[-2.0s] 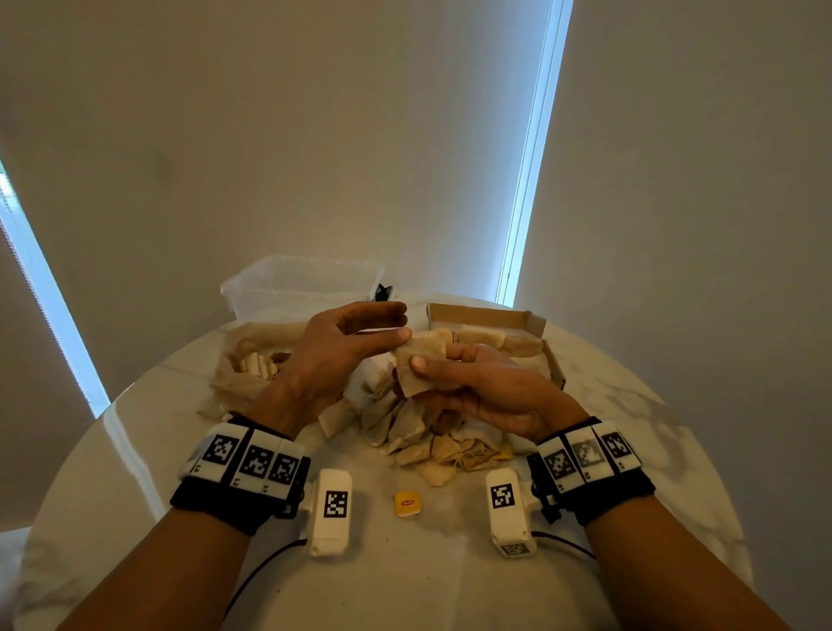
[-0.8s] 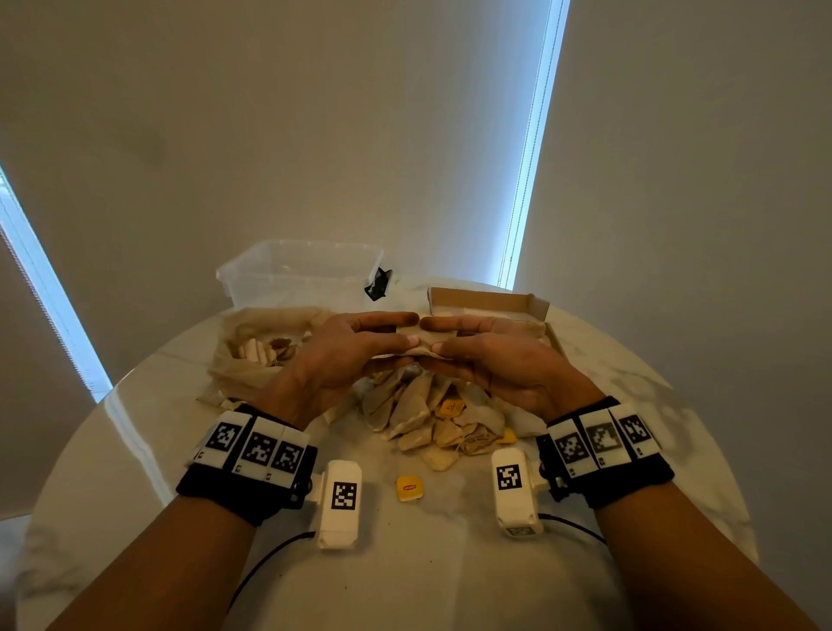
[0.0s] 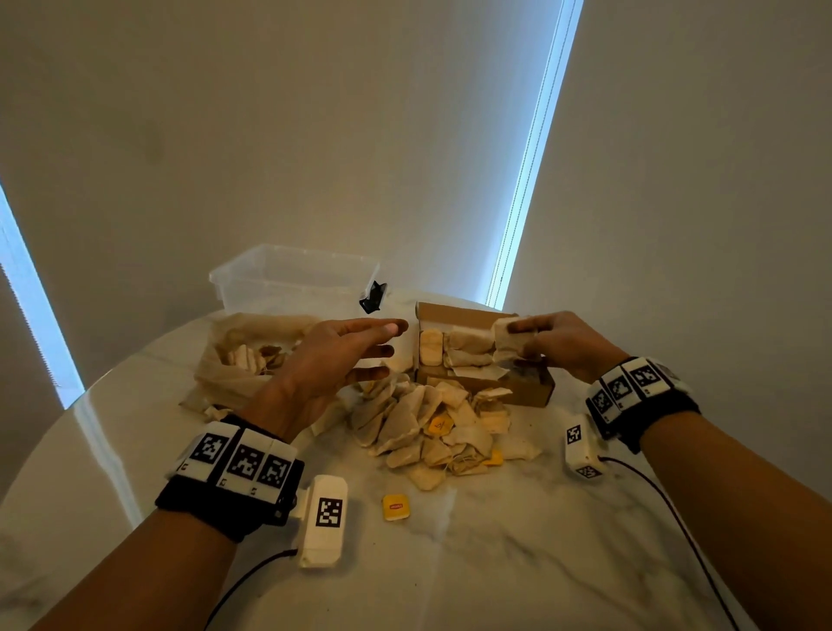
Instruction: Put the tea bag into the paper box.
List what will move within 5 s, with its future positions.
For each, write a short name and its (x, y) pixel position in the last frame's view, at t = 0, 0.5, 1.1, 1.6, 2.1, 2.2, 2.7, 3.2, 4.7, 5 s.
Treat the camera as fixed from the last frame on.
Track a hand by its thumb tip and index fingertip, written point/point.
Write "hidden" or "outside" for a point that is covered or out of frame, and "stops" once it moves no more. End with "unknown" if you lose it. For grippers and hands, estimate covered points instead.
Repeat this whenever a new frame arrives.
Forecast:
beige tea bag: (512, 338) (515, 326) (512, 338) (504, 340) (512, 342) (508, 340) (500, 351) (504, 343) hidden hidden
left hand: (390, 325)/(400, 321) (474, 349)/(476, 343) (510, 400)/(490, 389) (515, 388)/(502, 375) (516, 382)/(487, 376) (524, 374)/(495, 367) (524, 369)/(492, 356) (484, 331)/(474, 324) (409, 335)/(428, 333) (415, 317)/(424, 320)
right hand: (523, 354)/(507, 333) (530, 339)/(514, 316) (520, 344)/(506, 325) (515, 341)/(498, 327) (529, 328)/(513, 315) (521, 338)/(507, 330) (514, 355)/(500, 345) (507, 334)/(499, 321) (465, 347)/(442, 338) (418, 402)/(413, 395)

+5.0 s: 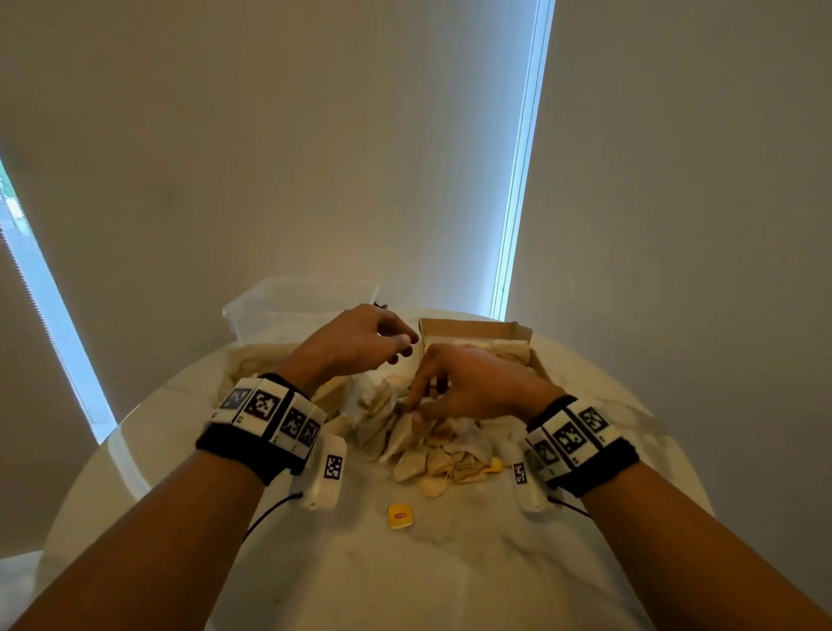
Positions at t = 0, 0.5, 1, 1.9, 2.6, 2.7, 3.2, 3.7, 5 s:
beige tea bag: (408, 431) (435, 363) (430, 366) (428, 365) (424, 381) (424, 380) (506, 347) (503, 365) (501, 369)
left hand: (409, 336)/(418, 338) (427, 368)/(426, 339) (434, 328)/(438, 308) (411, 375)/(413, 352) (404, 382)/(415, 369) (405, 385)/(417, 369) (395, 353)/(408, 344) (400, 357)/(411, 350) (383, 345)/(393, 337)
right hand: (415, 415)/(410, 409) (454, 347)/(449, 343) (427, 379)/(415, 367) (431, 380)/(427, 362) (444, 386)/(426, 371) (444, 386)/(427, 371) (517, 347)/(505, 333) (517, 365)/(503, 358) (513, 373)/(514, 375)

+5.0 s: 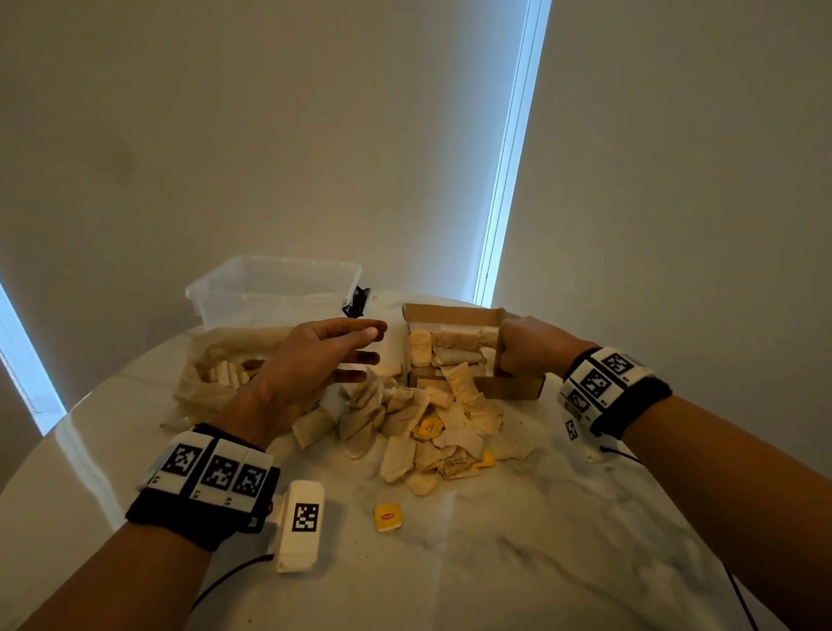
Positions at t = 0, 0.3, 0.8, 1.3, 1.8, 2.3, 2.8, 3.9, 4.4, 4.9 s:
beige tea bag: hidden hidden (381, 383) (411, 384) (391, 349) (393, 358) (380, 347) (392, 358) (401, 355) (414, 335)
left hand: (369, 331)/(380, 323) (355, 319)/(366, 312) (359, 298)/(372, 306) (402, 365)/(398, 363) (379, 343)/(378, 339) (373, 343)/(375, 346) (394, 348)/(375, 322) (384, 348)/(394, 318) (389, 369)/(397, 330) (381, 352)/(393, 338)
right hand: (504, 362)/(504, 364) (419, 362)/(411, 350) (387, 351)/(382, 344) (413, 336)/(411, 342) (401, 361)/(407, 336) (426, 338)/(416, 338) (407, 348)/(415, 328) (406, 360)/(396, 329) (419, 367)/(407, 311) (437, 344)/(426, 314)

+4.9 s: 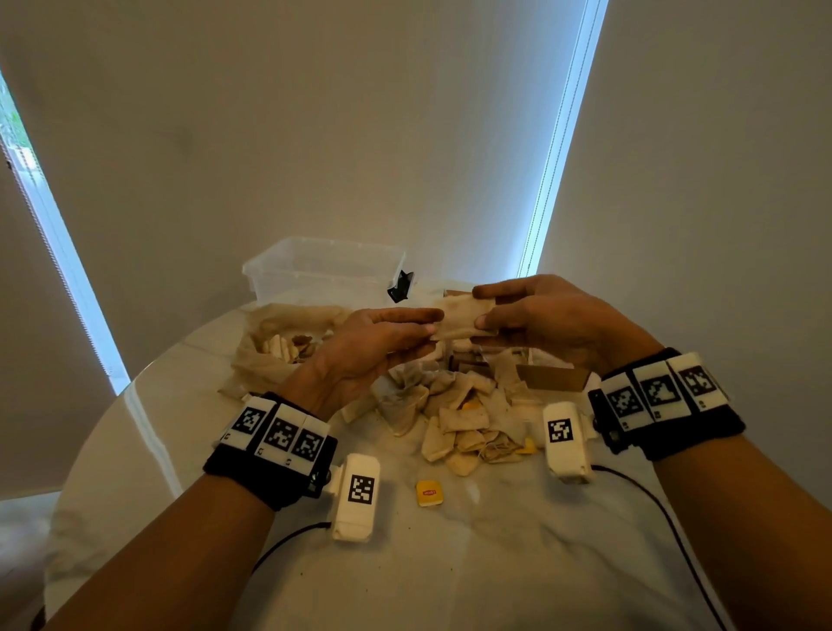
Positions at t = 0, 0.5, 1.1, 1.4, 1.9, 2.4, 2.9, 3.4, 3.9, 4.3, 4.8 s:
beige tea bag: (464, 316) (496, 334) (502, 344) (502, 344) (502, 344) (502, 344) (502, 344) (502, 344) (502, 344) (502, 344) hidden
crumpled tea bag with yellow tag: hidden hidden hidden hidden hidden hidden hidden (479, 337) (439, 344) (430, 354) (451, 326)
left hand: (428, 333)/(441, 320) (420, 319)/(434, 310) (428, 319)/(440, 310) (473, 327)/(483, 324) (538, 369)/(534, 363) (537, 348)/(532, 342) (395, 306)/(404, 300) (466, 338)/(456, 317) (435, 341)/(436, 327) (425, 348)/(445, 341) (458, 300)/(469, 311)
right hand: (485, 327)/(474, 298) (511, 346)/(496, 319) (528, 329)/(516, 312) (536, 355)/(514, 353) (549, 345)/(534, 337) (548, 345)/(537, 347) (509, 355)/(493, 332) (493, 320)/(488, 300) (507, 353)/(502, 345) (523, 415)/(507, 405) (474, 316)/(466, 308)

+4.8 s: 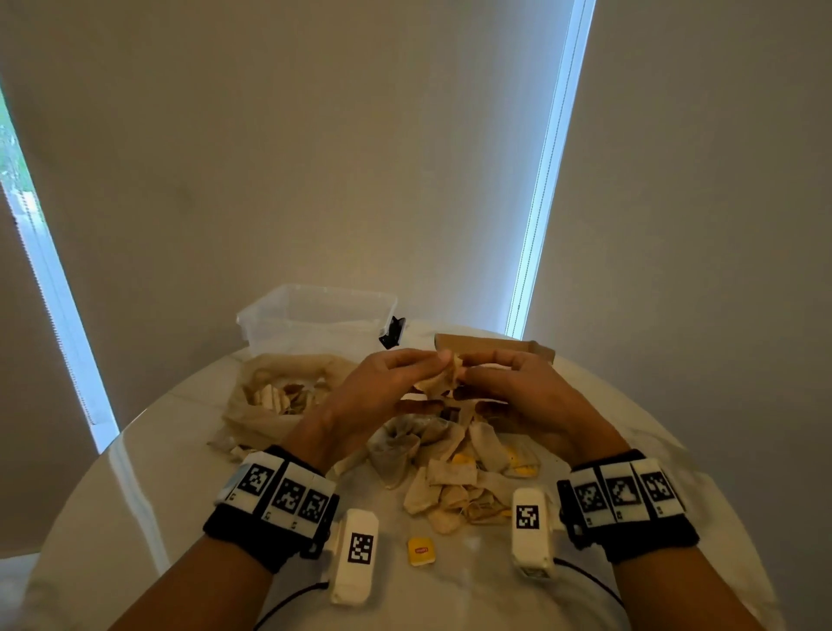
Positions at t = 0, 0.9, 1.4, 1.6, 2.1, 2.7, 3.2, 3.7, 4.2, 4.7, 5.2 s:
crumpled tea bag with yellow tag: (439, 377) (412, 392) (415, 386) (426, 392) (426, 392) (405, 387) (412, 387) (404, 387) (414, 393) stops
small folded tea bag: hidden hidden (488, 447) (488, 447) (486, 445) (453, 394) (447, 407) (445, 405) (462, 357) (456, 385) (455, 386)
left hand: (445, 352)/(457, 362) (416, 375)/(424, 387) (412, 378)/(421, 369) (429, 364)/(442, 379) (416, 375)/(417, 374) (443, 379)/(442, 378) (441, 383)/(440, 380) (438, 382)/(433, 381) (415, 364)/(419, 369) stops
right hand: (461, 368)/(454, 359) (440, 386)/(437, 371) (468, 373)/(470, 359) (456, 385)/(458, 370) (483, 434)/(483, 424) (463, 386)/(457, 362) (458, 391)/(449, 377) (462, 379)/(454, 373) (468, 347)/(459, 341) (457, 396)/(450, 379) (453, 383)/(456, 373)

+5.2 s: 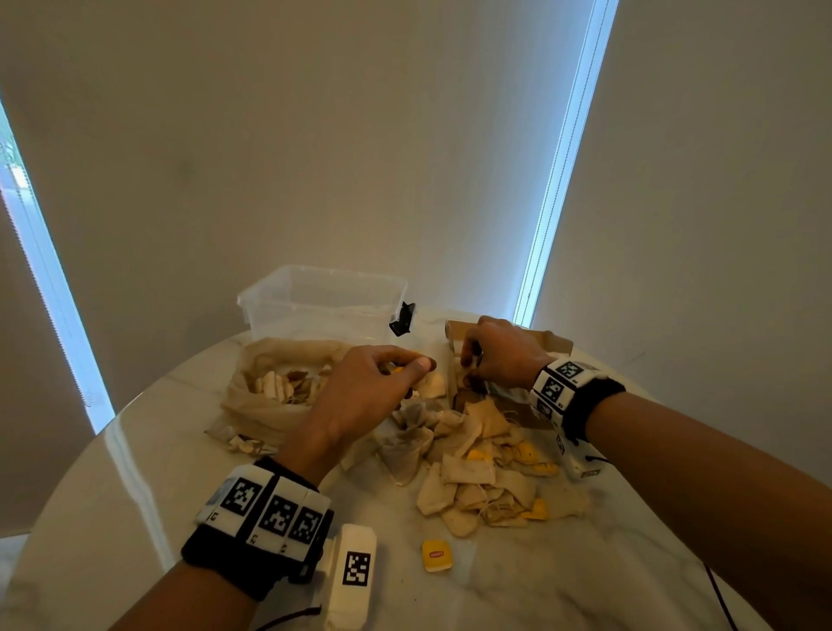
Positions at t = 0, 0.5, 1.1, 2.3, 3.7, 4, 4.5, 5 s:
crumpled tea bag with yellow tag: (428, 383) (427, 379) (433, 376) (439, 386) (412, 387) (386, 371) (382, 376) (395, 416)
crumpled beige tea bag: hidden (405, 453) (405, 453) (405, 453) (405, 453) (403, 453) (437, 383) (447, 369)
left hand: (427, 354)/(432, 355) (419, 359)/(439, 352) (418, 361)/(434, 349) (412, 386)/(429, 363) (428, 383)/(425, 379) (399, 364)/(398, 361) (388, 379)/(412, 374) (423, 372)/(438, 375)
right hand: (465, 374)/(468, 363) (464, 347)/(467, 340) (454, 380)/(450, 366) (440, 417)/(430, 382) (438, 410)/(436, 391) (435, 442)/(399, 439) (450, 380)/(442, 370) (470, 364)/(450, 371)

